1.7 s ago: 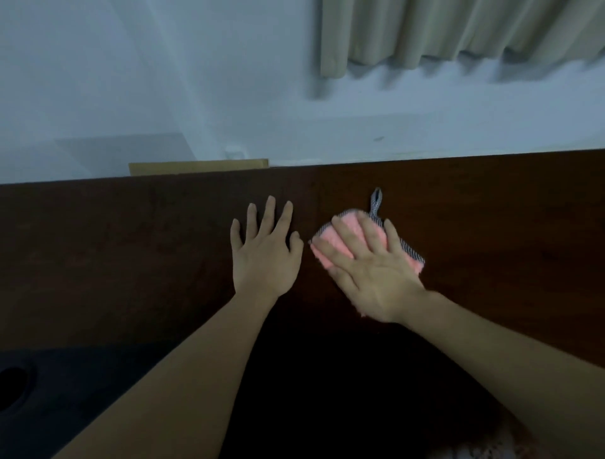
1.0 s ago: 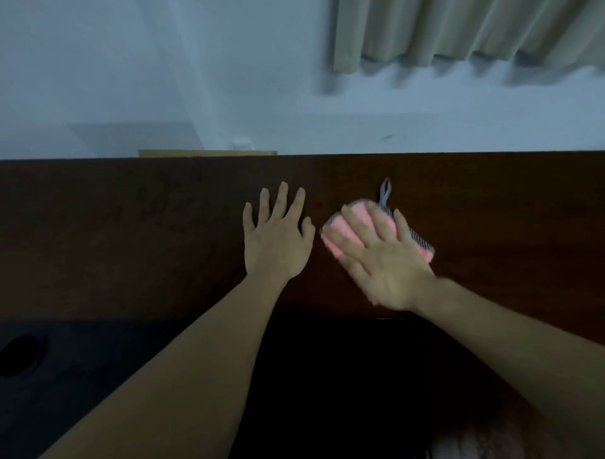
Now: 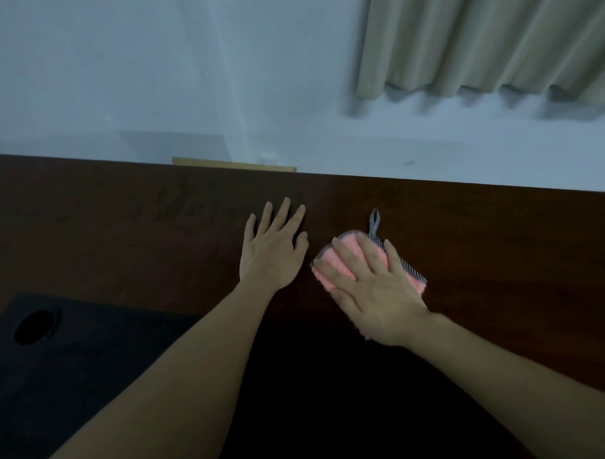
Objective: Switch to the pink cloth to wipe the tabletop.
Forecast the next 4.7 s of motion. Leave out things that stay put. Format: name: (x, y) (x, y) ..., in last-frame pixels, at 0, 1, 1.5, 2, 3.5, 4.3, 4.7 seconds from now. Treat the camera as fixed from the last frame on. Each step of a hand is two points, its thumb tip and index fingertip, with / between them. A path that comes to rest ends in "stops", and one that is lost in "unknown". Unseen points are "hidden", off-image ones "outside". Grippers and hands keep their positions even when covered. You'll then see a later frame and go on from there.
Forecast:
pink cloth with striped trim and loop: (368, 281) (325, 252) (322, 206) (322, 219) (301, 234) (254, 225) (255, 222)
left hand: (302, 230)/(300, 200) (237, 220)/(242, 196) (238, 222)/(243, 196) (238, 222)/(242, 195) (247, 218)/(251, 191) (280, 211)/(267, 184) (289, 221)/(296, 191)
right hand: (334, 285)/(316, 254) (294, 255)/(282, 228) (291, 205)/(286, 182) (290, 215)/(288, 189) (315, 218)/(319, 194) (350, 225)/(347, 205) (342, 224)/(341, 207)

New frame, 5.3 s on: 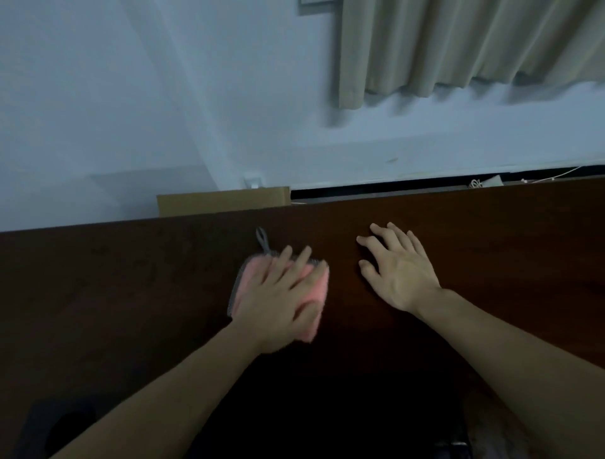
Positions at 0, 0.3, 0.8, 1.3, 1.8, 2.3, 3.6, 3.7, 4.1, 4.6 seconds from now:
pink cloth with striped trim and loop: (279, 296) (260, 254) (242, 318) (246, 247) (236, 335) (243, 281) (210, 247) (214, 235) (185, 322) (212, 253)
left hand: (321, 297)/(325, 257) (296, 248)/(293, 216) (283, 323)/(293, 280) (281, 240)/(276, 209) (280, 330)/(281, 285) (279, 272)/(273, 236) (244, 241)/(243, 210) (246, 227)/(243, 199) (227, 321)/(233, 277) (246, 245)/(240, 214)
right hand: (360, 257)/(357, 235) (321, 268)/(325, 238) (320, 264)/(325, 237) (322, 267)/(325, 239) (323, 267)/(324, 238) (323, 269)/(324, 239) (275, 280)/(283, 248) stops

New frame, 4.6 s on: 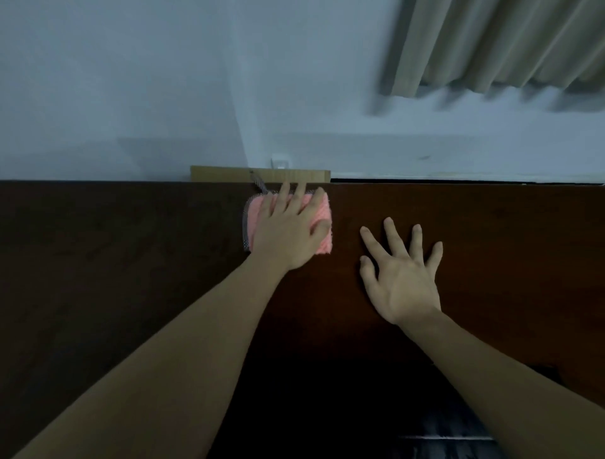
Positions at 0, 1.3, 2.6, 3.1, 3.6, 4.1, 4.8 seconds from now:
pink cloth with striped trim and loop: (287, 223) (265, 272) (238, 257) (237, 215) (232, 305) (236, 236) (228, 282)
left hand: (327, 218)/(319, 185) (307, 266)/(301, 227) (280, 257)/(281, 218) (274, 209)/(269, 179) (279, 303)/(280, 259) (275, 229)/(270, 196) (272, 276)/(271, 236)
right hand: (366, 254)/(365, 226) (364, 255)/(367, 222) (314, 261)/(326, 229) stops

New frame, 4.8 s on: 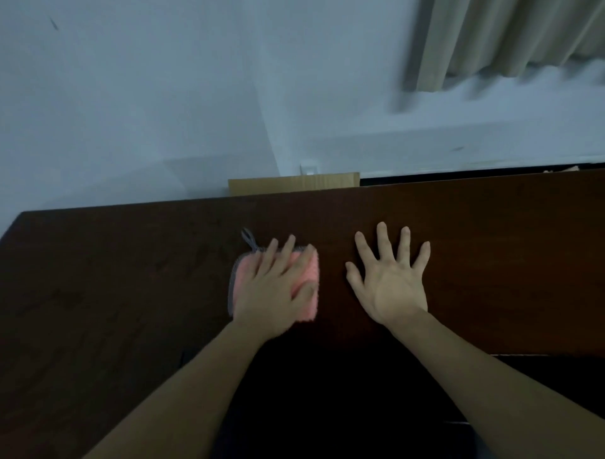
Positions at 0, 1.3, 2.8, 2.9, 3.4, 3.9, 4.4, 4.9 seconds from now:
pink cloth with striped trim and loop: (274, 285) (254, 218) (247, 249) (245, 259) (222, 327) (227, 267) (188, 298) (199, 226)
left hand: (313, 277)/(309, 241) (283, 210)/(280, 183) (278, 242)/(274, 211) (278, 253)/(273, 221) (260, 317)/(257, 277) (258, 258)/(254, 227) (223, 295)/(224, 256) (226, 221)/(225, 194)
right hand: (349, 261)/(360, 231) (299, 263)/(311, 233) (302, 263)/(312, 233) (301, 264)/(312, 234) (300, 264)/(312, 233) (299, 265)/(311, 233) (241, 272)/(259, 242) (240, 273)/(257, 242)

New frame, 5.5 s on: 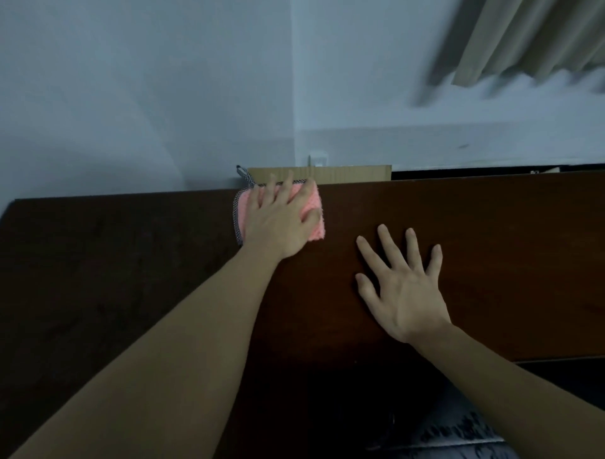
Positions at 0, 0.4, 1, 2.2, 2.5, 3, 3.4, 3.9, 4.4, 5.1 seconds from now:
pink cloth with striped trim and loop: (280, 213) (279, 311) (290, 286) (253, 327) (238, 228) (219, 274) (225, 211) (219, 343) (226, 288) (232, 265)
left hand: (317, 207)/(309, 176) (326, 306)/(322, 259) (331, 275)/(318, 235) (298, 323)/(298, 274) (276, 223)/(271, 189) (263, 277)/(270, 235) (261, 205)/(256, 176) (272, 336)/(267, 285) (266, 271)/(252, 234) (272, 253)/(260, 218)
right hand: (359, 273)/(360, 236) (360, 273)/(361, 236) (359, 272)/(361, 234) (306, 269)/(310, 231) stops

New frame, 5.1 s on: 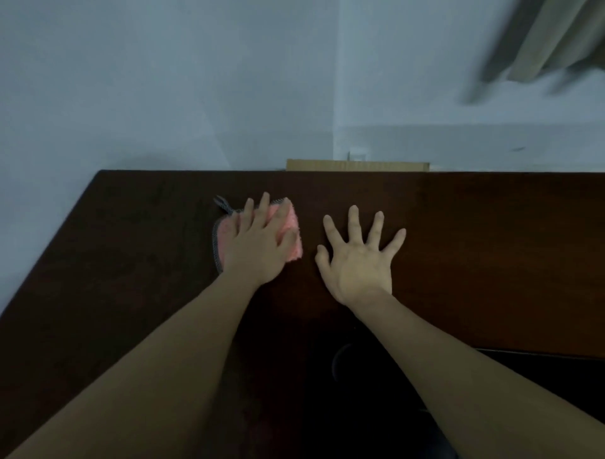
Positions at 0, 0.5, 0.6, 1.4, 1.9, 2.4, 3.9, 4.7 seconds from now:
pink cloth with striped trim and loop: (257, 236) (219, 303) (211, 281) (198, 238) (218, 193) (189, 287) (196, 246) (177, 193)
left hand: (292, 228)/(285, 197) (259, 305)/(264, 261) (249, 281)/(251, 240) (232, 237)/(237, 204) (248, 189)/(248, 163) (224, 290)/(235, 251) (231, 243)/(232, 210) (204, 190)/(205, 165)
right hand: (320, 244)/(329, 212) (273, 246)/(281, 210) (265, 238)/(272, 207) (268, 232)/(281, 209) (263, 235)/(280, 211) (267, 235)/(282, 210) (264, 234)/(276, 207) (222, 231)/(230, 202)

